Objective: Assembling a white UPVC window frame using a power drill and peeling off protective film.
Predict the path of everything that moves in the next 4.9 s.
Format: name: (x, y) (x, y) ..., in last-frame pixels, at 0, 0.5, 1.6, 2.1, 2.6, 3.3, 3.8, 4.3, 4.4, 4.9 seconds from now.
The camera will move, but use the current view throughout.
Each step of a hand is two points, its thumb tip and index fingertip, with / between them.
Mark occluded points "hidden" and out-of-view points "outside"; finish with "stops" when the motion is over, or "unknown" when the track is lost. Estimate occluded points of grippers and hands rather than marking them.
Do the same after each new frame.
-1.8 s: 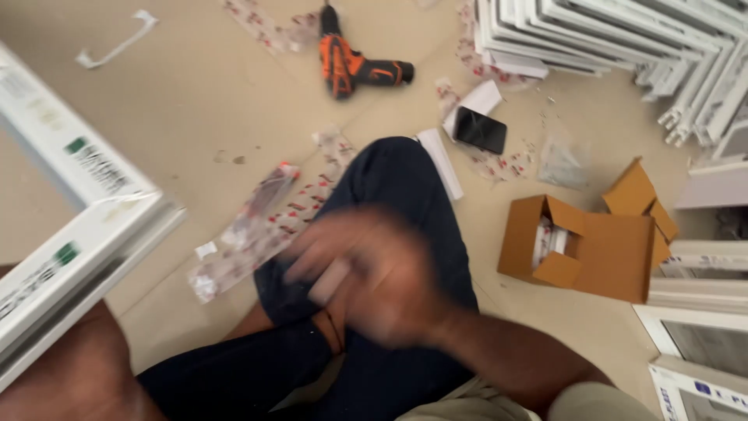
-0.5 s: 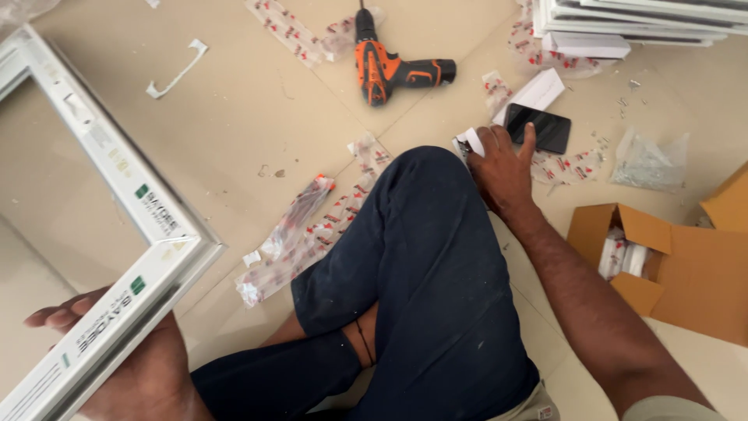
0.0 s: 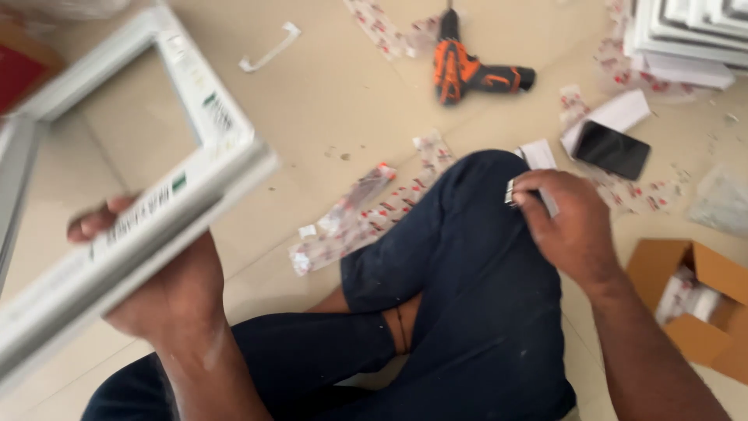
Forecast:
white UPVC window frame: (123, 240) (4, 288) (15, 272) (25, 266) (80, 257) (186, 199) (32, 233) (25, 269) (27, 266) (46, 254)
small metal roller with red wheel: (513, 193) (481, 187) (216, 176) (210, 171) (38, 321) outside outside outside outside outside
small metal roller with red wheel: hidden (475, 200) hidden (462, 234) (462, 234) (462, 234) (462, 234) (451, 196) (397, 200) (220, 166)
left hand: (68, 240)/(88, 250) outside/(6, 258) (4, 237)/(27, 229) (15, 229)/(45, 219) (94, 240)/(91, 230) (183, 218)/(209, 200) (66, 193)/(67, 145) (25, 227)/(54, 196) (27, 221)/(64, 197) (51, 200)/(85, 191)
right hand: (522, 195)/(523, 185) (496, 193)/(496, 182) (256, 166)/(208, 158) (257, 215)/(228, 163) (86, 364)/(66, 305) (79, 401)/(23, 353) (495, 206)/(505, 180) (457, 207)/(466, 189) (415, 205)/(421, 185) (248, 147)/(276, 119)

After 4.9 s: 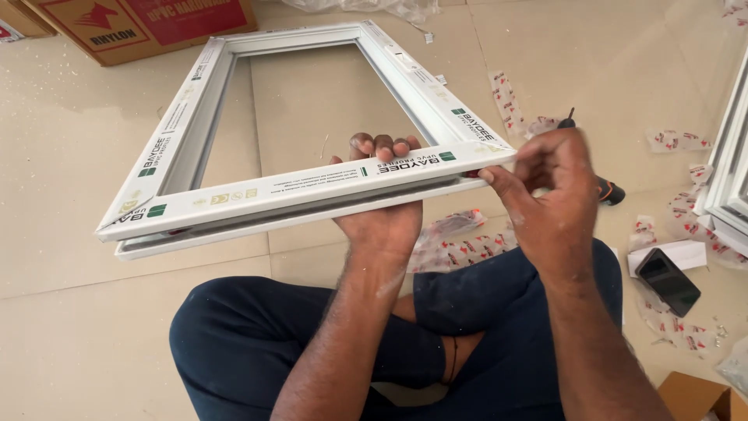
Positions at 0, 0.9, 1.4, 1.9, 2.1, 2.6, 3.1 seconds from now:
white UPVC window frame: (310, 187) (318, 186) (314, 185) (311, 181) (315, 179) (315, 181) (327, 182)
small metal roller with red wheel: (175, 233) (190, 236) (183, 235) (179, 231) (186, 228) (191, 229) (204, 233)
small metal roller with red wheel: (472, 174) (425, 182) (388, 188) hidden hidden hidden hidden
left hand: (329, 152)/(364, 155) (342, 153)/(369, 160) (336, 149)/(365, 159) (334, 147)/(362, 156) (339, 146)/(364, 155) (338, 150)/(364, 158) (346, 154)/(368, 161)
right hand: (486, 169)/(521, 157) (431, 214)/(432, 177) (425, 214)/(395, 188) (456, 200)/(433, 174) (468, 202)/(442, 171) (475, 200)/(450, 170) (434, 237)/(411, 192)

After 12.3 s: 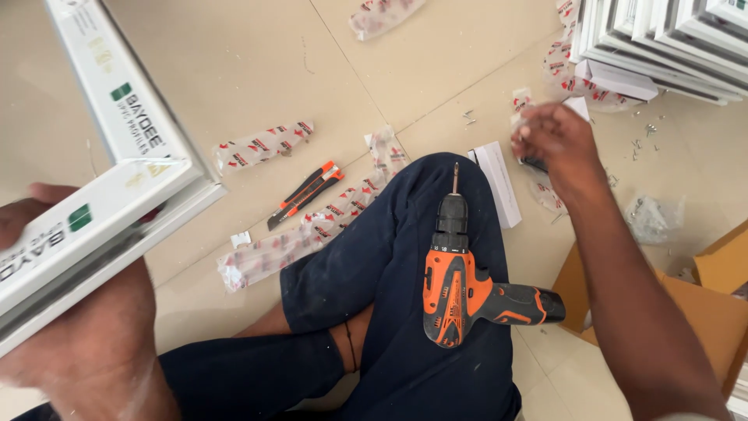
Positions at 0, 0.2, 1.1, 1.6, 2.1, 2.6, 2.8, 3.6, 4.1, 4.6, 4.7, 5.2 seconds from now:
white UPVC window frame: (82, 222) (78, 221) (60, 233) outside outside outside outside outside outside outside outside outside
orange and black cordless drill: (467, 290) (467, 290) (467, 290) (455, 273) (479, 356) (321, 389) (314, 370) (322, 339) (272, 366) (273, 340) (276, 338) (257, 336)
small metal roller with red wheel: (150, 215) (161, 200) (203, 171) (204, 160) (206, 147) (216, 147) (217, 146) (215, 146) (207, 146) stops
left hand: outside/(26, 239) outside/(19, 271) (7, 201)/(39, 210) outside/(4, 165) outside/(21, 140) (2, 176)/(53, 182) (7, 175)/(54, 182) (4, 176)/(59, 180) outside/(46, 179) (2, 181)/(47, 179) (5, 181)/(48, 179) (12, 178)/(50, 178)
right hand: (522, 130)/(523, 121) (499, 138)/(496, 130) (475, 143)/(471, 123) (491, 300)/(489, 237) (465, 343)/(464, 289) (388, 296)/(384, 283) (379, 284)/(379, 268) (387, 277)/(392, 275) (379, 294)/(375, 269) (374, 290)/(368, 267) (371, 288)/(365, 263) (359, 270)/(357, 244)

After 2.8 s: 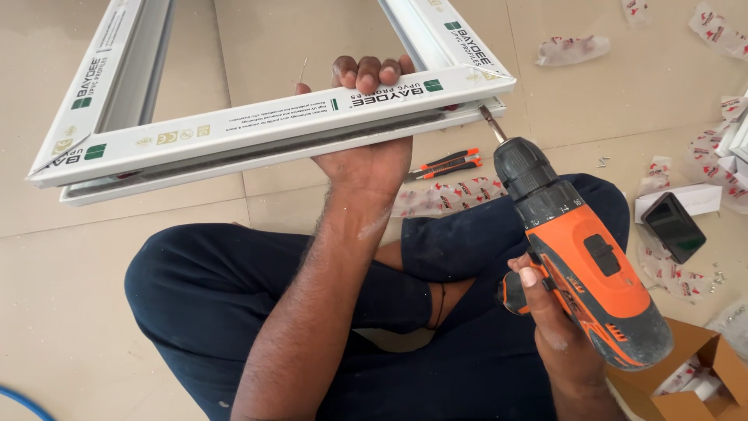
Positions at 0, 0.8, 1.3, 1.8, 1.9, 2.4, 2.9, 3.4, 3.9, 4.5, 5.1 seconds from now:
white UPVC window frame: (275, 118) (274, 116) (260, 113) (260, 114) (260, 114) (263, 117) (280, 130) (342, 133) (364, 129) (356, 132) (364, 127)
orange and black cordless drill: (579, 269) (561, 259) (540, 256) (530, 243) (529, 244) (501, 241) (560, 245) (599, 288) (593, 277) stops
left hand: (297, 78)/(345, 91) (294, 78)/(343, 92) (284, 80)/(336, 88) (285, 81)/(334, 88) (286, 82)/(334, 89) (289, 82)/(334, 89) (314, 91)/(352, 99) (323, 103)/(363, 105) (331, 106)/(351, 131) (331, 100)/(354, 124) (349, 93)/(369, 110)
right hand: (525, 268)/(529, 254) (533, 265)/(543, 264) (537, 272)/(548, 247) (533, 267)/(547, 241) (532, 263)/(546, 237) (538, 241)/(550, 218) (573, 272)/(584, 233) (578, 332)/(627, 274) (611, 168)/(608, 161) (622, 160)/(625, 148) (623, 178)/(618, 170)

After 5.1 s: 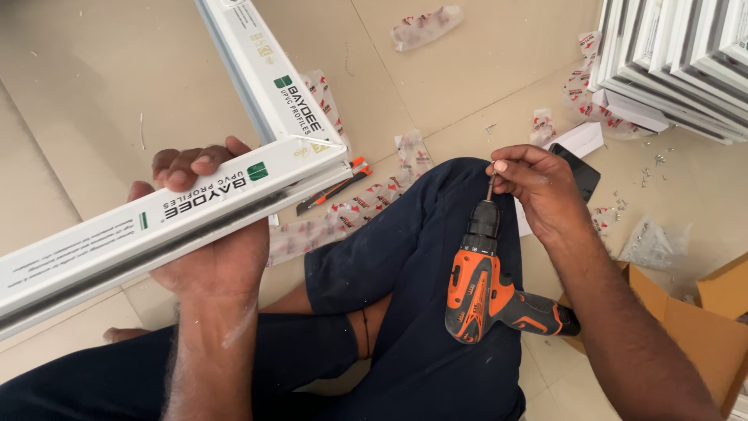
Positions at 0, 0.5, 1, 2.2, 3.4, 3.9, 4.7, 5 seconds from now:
white UPVC window frame: (169, 213) (166, 206) (148, 213) (51, 222) (52, 213) (45, 213) (96, 142) (92, 130)
orange and black cordless drill: (487, 292) (487, 292) (487, 292) (440, 332) (395, 319) (397, 291) (428, 227) (627, 197)
small metal roller with red wheel: hidden hidden hidden (274, 174) (265, 171) (258, 170) (297, 114) (319, 111)
left hand: (134, 176)/(165, 194) (143, 169)/(174, 178) (135, 173)/(167, 178) (96, 166)/(141, 182) (98, 163)/(140, 176) (85, 167)/(135, 176) (41, 167)/outside outside
right hand: (501, 165)/(496, 158) (498, 164)/(499, 146) (510, 190)/(510, 157) (401, 355)/(403, 332) (382, 330)/(369, 303) (388, 305)/(391, 283) (423, 263)/(434, 225) (579, 266)/(586, 234)

